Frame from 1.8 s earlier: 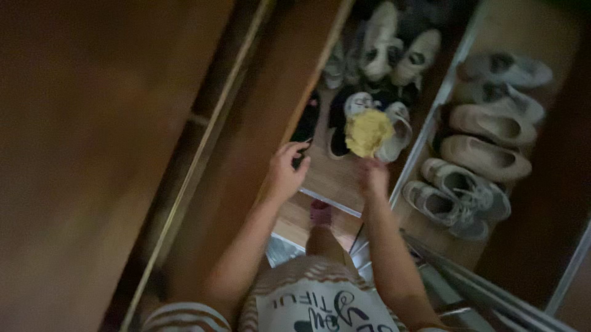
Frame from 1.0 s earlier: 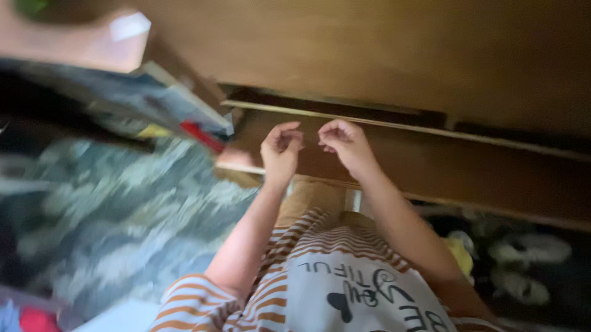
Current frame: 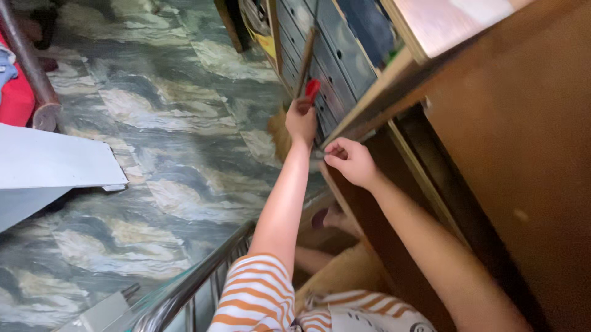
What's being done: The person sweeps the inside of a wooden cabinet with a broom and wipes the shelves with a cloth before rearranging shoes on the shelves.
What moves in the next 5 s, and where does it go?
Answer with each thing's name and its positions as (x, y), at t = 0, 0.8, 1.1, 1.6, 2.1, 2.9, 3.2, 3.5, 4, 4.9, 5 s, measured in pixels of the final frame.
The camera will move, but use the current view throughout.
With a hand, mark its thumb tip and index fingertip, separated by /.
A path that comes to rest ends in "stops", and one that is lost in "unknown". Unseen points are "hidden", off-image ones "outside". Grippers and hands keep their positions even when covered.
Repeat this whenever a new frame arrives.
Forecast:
straw broom with wooden handle: (295, 106) (290, 96) (278, 107) (370, 188) outside outside outside outside outside outside outside
left hand: (313, 107)/(308, 98) (309, 68)/(306, 62) (293, 104)/(285, 94) outside outside outside outside outside outside outside outside
right hand: (328, 158)/(329, 152) (326, 92)/(330, 71) (319, 128)/(313, 92) (362, 181)/(360, 155) outside outside outside outside outside outside outside

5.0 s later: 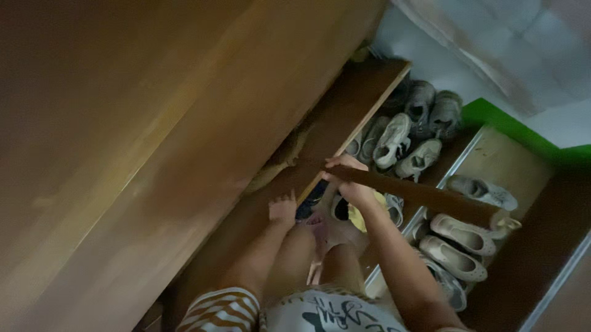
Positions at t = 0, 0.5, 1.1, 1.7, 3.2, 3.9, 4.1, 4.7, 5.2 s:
straw broom with wooden handle: (334, 170) (358, 144) (356, 160) (374, 154) (368, 129) (370, 126) (340, 130) (366, 117) (418, 123)
left hand: (290, 211)/(291, 189) (300, 213)/(300, 184) (322, 200)/(314, 180) (374, 189)/(350, 162) (384, 129)/(385, 133) (390, 122)/(379, 147) (365, 118)/(361, 137) (383, 118)/(379, 128) (429, 158)/(424, 138)
right hand: (325, 175)/(331, 168) (357, 160)/(367, 150) (366, 181)/(361, 167) (373, 177)/(375, 163) (355, 143)/(353, 135) (358, 138)/(357, 129) (336, 133)/(333, 128) (353, 125)/(355, 120) (407, 138)/(411, 131)

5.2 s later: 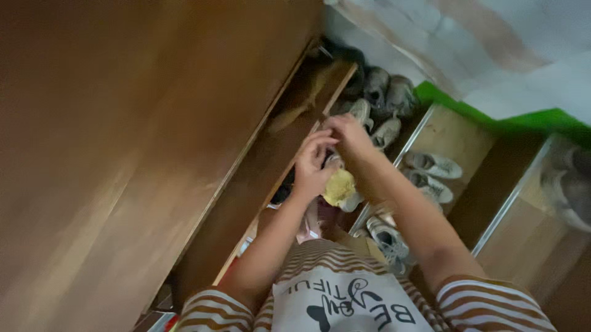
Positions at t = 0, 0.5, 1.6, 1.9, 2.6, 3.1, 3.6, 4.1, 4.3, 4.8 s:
straw broom with wooden handle: (334, 131) (334, 133) (333, 124) (334, 112) (365, 131) (337, 110) (387, 137) (328, 120) (349, 103) (366, 143)
left hand: (334, 163)/(328, 149) (282, 176)/(285, 177) (283, 182)/(293, 183) (284, 183)/(292, 182) (300, 183)/(302, 184) (320, 179)/(321, 177) (316, 179)/(311, 173) (320, 156)/(314, 148) (332, 158)/(327, 151) (324, 185)/(315, 173)
right hand: (327, 144)/(330, 138) (333, 156)/(333, 146) (340, 127)/(340, 129) (337, 115)/(340, 115) (402, 138)/(406, 141) (338, 112)/(341, 113) (444, 145)/(444, 147) (317, 115)/(320, 114) (350, 104)/(354, 103) (366, 142)/(373, 142)

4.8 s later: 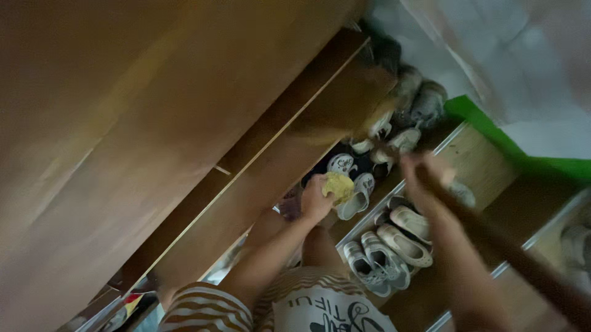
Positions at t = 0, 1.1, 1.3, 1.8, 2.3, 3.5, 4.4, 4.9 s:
straw broom with wooden handle: (402, 160) (393, 146) (437, 149) (327, 151) (394, 167) (450, 154) (351, 83) (445, 142)
left hand: (333, 193)/(325, 177) (336, 190)/(326, 173) (335, 192)/(327, 176) (295, 181)/(288, 173) (313, 186)/(306, 174) (328, 182)/(324, 170) (305, 170)/(294, 155) (311, 181)/(302, 165)
right hand: (402, 159)/(411, 161) (409, 157)/(408, 153) (510, 180)/(509, 185) (319, 152)/(319, 152) (432, 181)/(432, 181) (497, 184)/(496, 182) (337, 73)/(342, 76) (491, 162)/(499, 164)

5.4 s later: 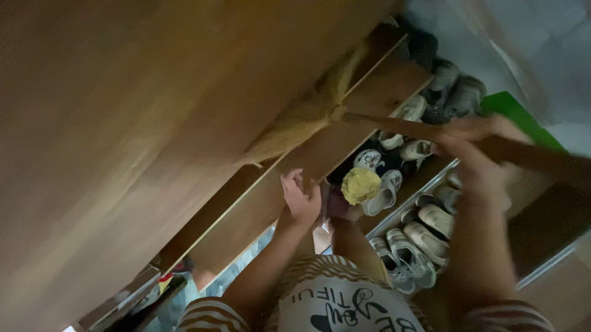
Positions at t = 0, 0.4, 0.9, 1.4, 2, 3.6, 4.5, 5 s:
straw broom with wooden handle: (388, 124) (328, 138) (377, 156) (345, 144) (418, 169) (433, 77) (526, 151) (445, 133)
left hand: (312, 181)/(301, 170) (317, 169)/(297, 142) (312, 178)/(294, 157) (314, 176)/(300, 155) (328, 171)/(319, 150) (346, 152)/(336, 129) (371, 168)/(366, 144) (370, 165)/(356, 138)
right hand: (453, 144)/(459, 145) (318, 139)/(322, 137) (406, 168)/(407, 178) (332, 145)/(334, 143) (476, 207)/(485, 225) (419, 73)/(425, 81) (527, 150)/(534, 159) (451, 142)/(455, 150)

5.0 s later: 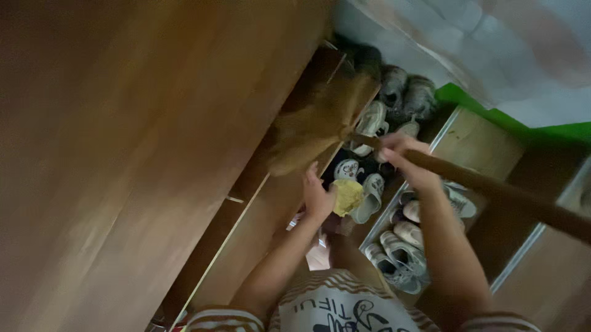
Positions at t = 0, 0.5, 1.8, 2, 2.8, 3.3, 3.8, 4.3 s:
straw broom with wooden handle: (383, 146) (367, 141) (338, 154) (332, 160) (358, 171) (333, 185) (370, 183) (360, 178)
left hand: (333, 184)/(315, 161) (327, 183)/(310, 163) (316, 190)/(298, 173) (318, 204)/(303, 188) (300, 218)/(284, 203) (294, 220)/(281, 206) (287, 219)/(273, 207) (277, 225)/(271, 214)
right hand: (390, 153)/(396, 159) (360, 141)/(359, 138) (326, 154)/(326, 150) (326, 160)/(325, 158) (374, 176)/(373, 174) (340, 191)/(337, 188) (391, 193)/(389, 187) (398, 224)/(398, 219)

